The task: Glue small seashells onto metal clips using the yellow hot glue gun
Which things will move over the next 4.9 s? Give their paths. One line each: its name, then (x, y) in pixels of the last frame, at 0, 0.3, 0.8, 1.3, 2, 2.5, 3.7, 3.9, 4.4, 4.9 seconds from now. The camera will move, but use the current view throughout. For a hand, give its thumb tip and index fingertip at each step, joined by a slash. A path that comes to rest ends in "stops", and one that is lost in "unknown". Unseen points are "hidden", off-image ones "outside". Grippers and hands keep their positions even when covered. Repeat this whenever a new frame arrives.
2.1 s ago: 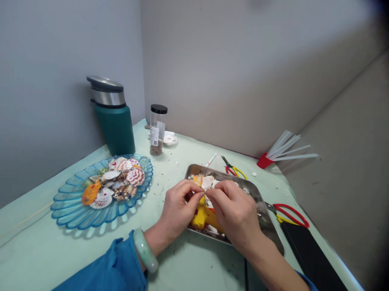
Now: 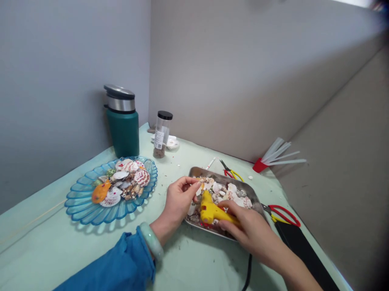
yellow hot glue gun: (213, 212) (229, 204) hidden hidden (231, 189) stops
metal clip with small seashell: (201, 181) (202, 182) (208, 187) (213, 192) stops
left hand: (202, 183)/(200, 185) (203, 184)/(200, 186) (207, 188)/(206, 188) (210, 193)/(209, 193) (209, 195)/(207, 192) (209, 195)/(211, 192) (209, 195)/(211, 193) (210, 195)/(211, 191) (210, 196)/(219, 190) (208, 196)/(210, 192)
right hand: (221, 220)/(219, 210) (234, 212)/(235, 205) (209, 196)/(208, 196) (214, 191)/(213, 196) (212, 192)/(212, 195) (211, 194)/(213, 199) stops

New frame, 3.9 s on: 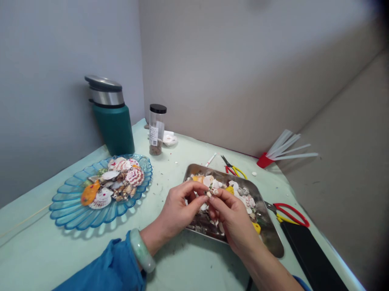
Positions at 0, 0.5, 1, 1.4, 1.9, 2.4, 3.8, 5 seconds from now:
left hand: (206, 196)/(208, 192) (206, 198)/(216, 191) (204, 198)/(207, 193) stops

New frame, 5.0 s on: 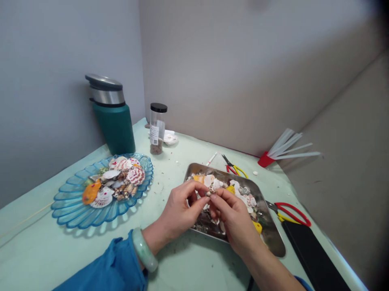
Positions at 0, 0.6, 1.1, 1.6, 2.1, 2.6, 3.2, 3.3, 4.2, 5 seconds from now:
left hand: (206, 198)/(208, 195) (206, 197)/(208, 196) (206, 198)/(214, 187) (207, 198)/(214, 188) (206, 199)/(208, 195) stops

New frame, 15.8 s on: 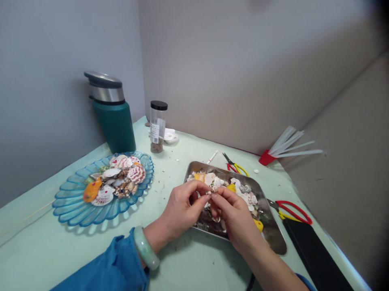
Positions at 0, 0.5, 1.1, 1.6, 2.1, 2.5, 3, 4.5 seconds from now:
metal clip with small seashell: (208, 192) (209, 193) (209, 192) (210, 192) (210, 192) (211, 193) (197, 183) (111, 186)
left hand: (208, 195)/(210, 194) (207, 196)/(209, 195) (207, 196)/(208, 191) (206, 195)/(208, 196) (206, 195)/(208, 195) (207, 194)/(208, 197) (197, 184)/(197, 185) (108, 191)/(110, 195)
right hand: (211, 193)/(214, 203) (210, 193)/(214, 203) (210, 192)/(214, 202) (212, 191)/(212, 196) (212, 192)/(210, 196) (212, 192)/(210, 198) (209, 195)/(205, 199) (207, 200)/(204, 205)

